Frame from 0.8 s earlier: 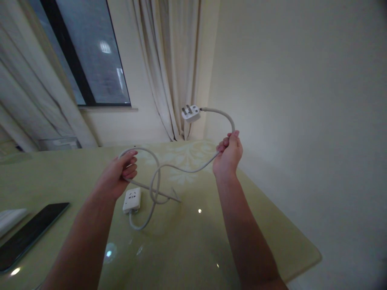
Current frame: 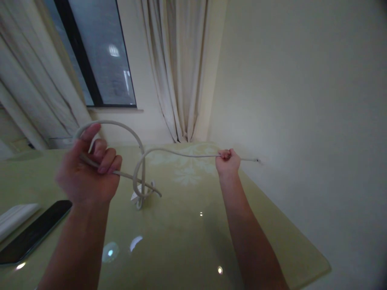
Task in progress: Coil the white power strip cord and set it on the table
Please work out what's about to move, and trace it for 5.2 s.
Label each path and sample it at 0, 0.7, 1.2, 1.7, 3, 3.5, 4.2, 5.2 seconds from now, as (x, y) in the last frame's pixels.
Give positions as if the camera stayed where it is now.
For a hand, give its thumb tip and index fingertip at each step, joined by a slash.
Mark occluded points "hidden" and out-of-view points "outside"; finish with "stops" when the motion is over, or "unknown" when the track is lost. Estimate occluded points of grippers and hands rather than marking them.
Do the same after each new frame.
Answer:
white power strip with cord: (143, 177) (124, 190) (132, 188) (132, 192) (175, 224) (178, 216) (182, 188) (202, 243)
left hand: (76, 139)/(98, 127) (80, 147)/(77, 139) (77, 144)/(76, 118) (143, 156)/(141, 129) (126, 153)/(122, 135) (176, 211)/(173, 154) (134, 147)/(141, 138) (159, 220)/(174, 209)
right hand: (230, 148)/(233, 153) (207, 143)/(213, 149) (181, 160)/(180, 161) (172, 172)/(175, 172) (196, 141)/(190, 140) (218, 136)/(214, 132) (218, 130)/(217, 147) (242, 206)/(256, 223)

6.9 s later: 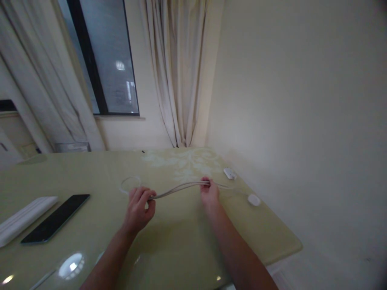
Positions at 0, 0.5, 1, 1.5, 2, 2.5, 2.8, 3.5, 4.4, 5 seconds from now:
white power strip with cord: (190, 184) (178, 205) (151, 207) (182, 186) (183, 197) (198, 175) (206, 166) (207, 168) (212, 170) (213, 170)
left hand: (151, 197)/(156, 197) (141, 200)/(138, 198) (135, 186)/(135, 187) (177, 174)/(179, 173) (192, 177)/(189, 172) (164, 188)/(167, 182) (166, 194)/(170, 187) (166, 198)/(171, 194) (167, 195)/(170, 196) (165, 200)/(170, 194)
right hand: (208, 178)/(208, 179) (199, 171)/(197, 174) (177, 185)/(175, 193) (188, 178)/(187, 182) (189, 180)/(191, 178) (206, 169)/(209, 169) (212, 169)/(216, 166) (172, 199)/(167, 191) (217, 166)/(219, 164) (167, 199)/(163, 188)

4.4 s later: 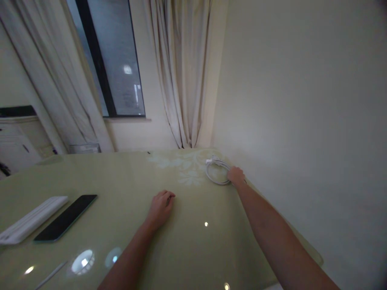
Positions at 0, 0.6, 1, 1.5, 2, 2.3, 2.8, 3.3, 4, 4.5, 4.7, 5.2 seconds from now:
white power strip with cord: (218, 171) (218, 172) (218, 172) (218, 172) (218, 172) (218, 172) (218, 171) (207, 178) (170, 186) (164, 186) (164, 178) (173, 175)
left hand: (171, 197)/(175, 197) (170, 201)/(175, 195) (171, 199)/(177, 199) (168, 201)/(177, 200) (169, 199)/(175, 201) (168, 199)/(175, 196) (173, 197)/(179, 190) (174, 196)/(179, 194) (152, 181)/(161, 173) (139, 183)/(149, 170) (151, 165)/(158, 159) (172, 157)/(180, 158)
right hand: (223, 167)/(225, 164) (172, 201)/(168, 189) (173, 199)/(172, 194) (172, 199)/(172, 197) (173, 199)/(172, 198) (175, 195)/(176, 189) (224, 171)/(231, 165) (211, 169)/(213, 168) (170, 172)/(170, 168) (168, 175)/(167, 161) (171, 169)/(175, 159) (172, 167)/(184, 163)

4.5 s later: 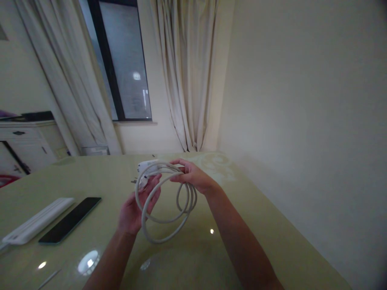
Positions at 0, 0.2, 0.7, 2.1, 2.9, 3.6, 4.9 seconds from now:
white power strip with cord: (164, 193) (165, 185) (174, 183) (160, 183) (160, 170) (173, 174) (176, 176)
left hand: (141, 188)/(151, 175) (153, 170)/(160, 164) (175, 162)/(183, 164) (144, 160)/(142, 158) (148, 148)/(147, 154) (165, 160)/(159, 153) (181, 172)/(190, 157)
right hand: (169, 182)/(169, 166) (172, 175)/(178, 164) (174, 173)/(187, 169) (197, 176)/(195, 177) (144, 186)/(143, 185) (179, 156)/(173, 164) (194, 147)/(174, 162)

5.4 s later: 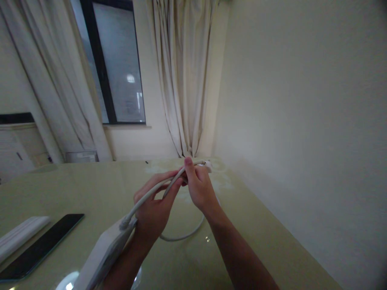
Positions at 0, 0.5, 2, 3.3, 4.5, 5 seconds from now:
white power strip with cord: (154, 209) (134, 210) (168, 195) (161, 187) (173, 191) (174, 229)
left hand: (180, 181)/(178, 171) (165, 172)/(157, 181) (68, 179)/(59, 191) unknown
right hand: (186, 156)/(180, 183) (167, 189)/(171, 157) (250, 164)/(255, 178) (164, 172)/(160, 178) (176, 163)/(173, 175) (164, 200)/(173, 208)

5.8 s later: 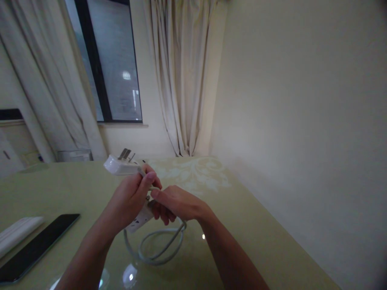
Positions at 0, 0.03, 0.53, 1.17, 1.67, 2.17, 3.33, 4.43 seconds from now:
white power strip with cord: (148, 213) (148, 214) (146, 210) (150, 217) (146, 222) (124, 247) (176, 220) (204, 180)
left hand: (156, 173)/(155, 186) (158, 176)/(154, 185) (155, 169)/(141, 171) (146, 162)/(144, 173) (136, 155)/(138, 170) (97, 159)/(98, 167) (134, 169)/(129, 169) unknown
right hand: (150, 189)/(160, 220) (149, 191)/(160, 219) (151, 198)/(157, 203) (152, 195)/(145, 192) (147, 199)/(148, 199) (128, 222)/(126, 226) (171, 211)/(169, 205) (228, 147)/(230, 148)

